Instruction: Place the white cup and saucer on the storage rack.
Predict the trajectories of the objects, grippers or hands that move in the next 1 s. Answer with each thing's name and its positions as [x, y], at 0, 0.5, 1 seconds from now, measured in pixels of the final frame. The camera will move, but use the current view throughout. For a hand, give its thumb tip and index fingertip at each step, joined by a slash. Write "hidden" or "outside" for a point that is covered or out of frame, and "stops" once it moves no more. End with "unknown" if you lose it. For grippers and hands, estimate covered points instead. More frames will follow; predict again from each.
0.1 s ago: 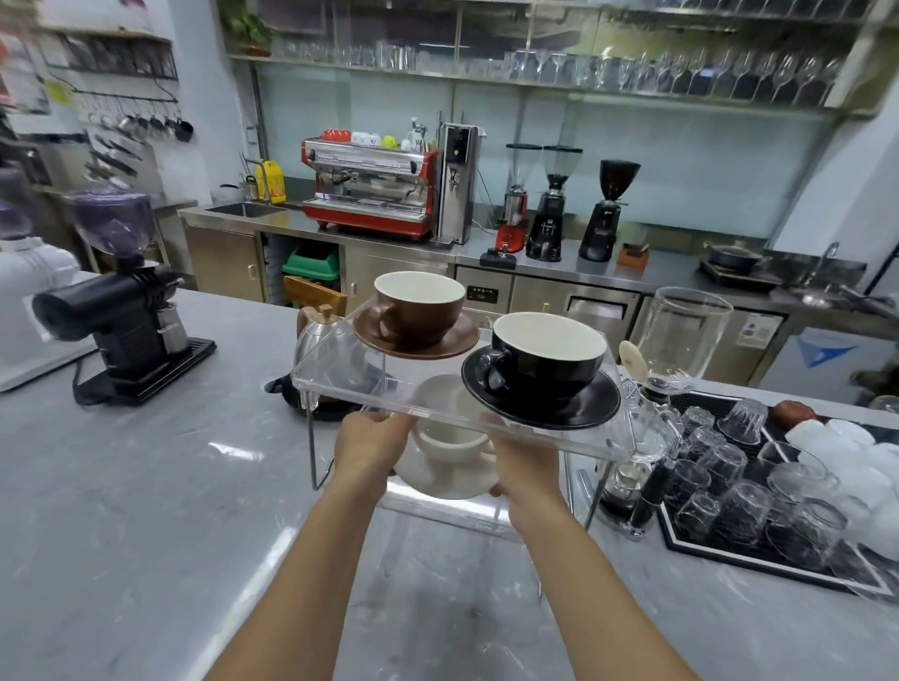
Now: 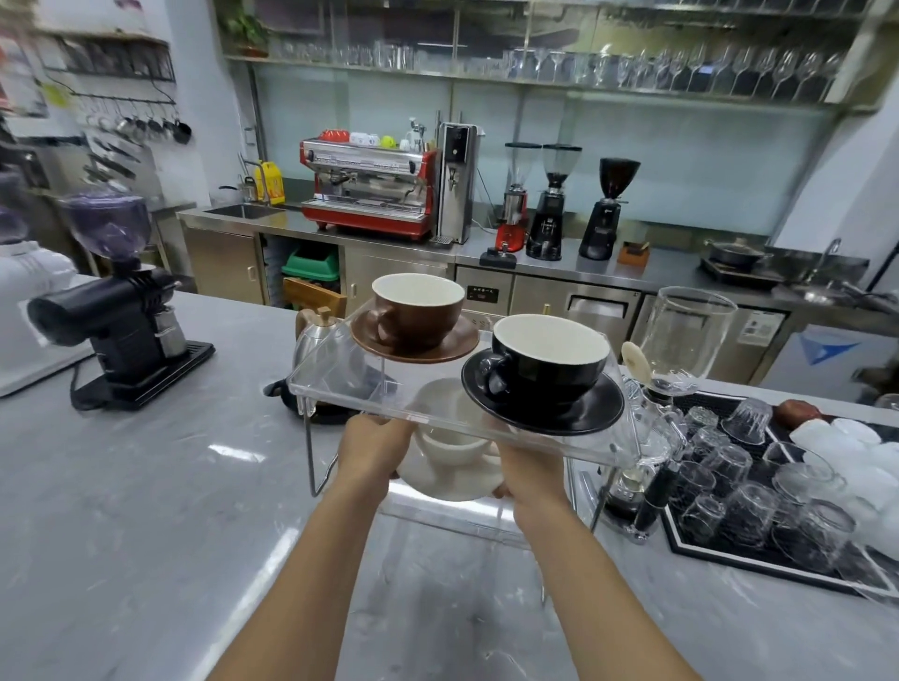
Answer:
left hand: [427, 403]/[417, 425] [437, 403]/[424, 417] [403, 403]/[407, 428]
right hand: [484, 420]/[491, 429] [494, 440]/[493, 444] [500, 437]/[496, 456]

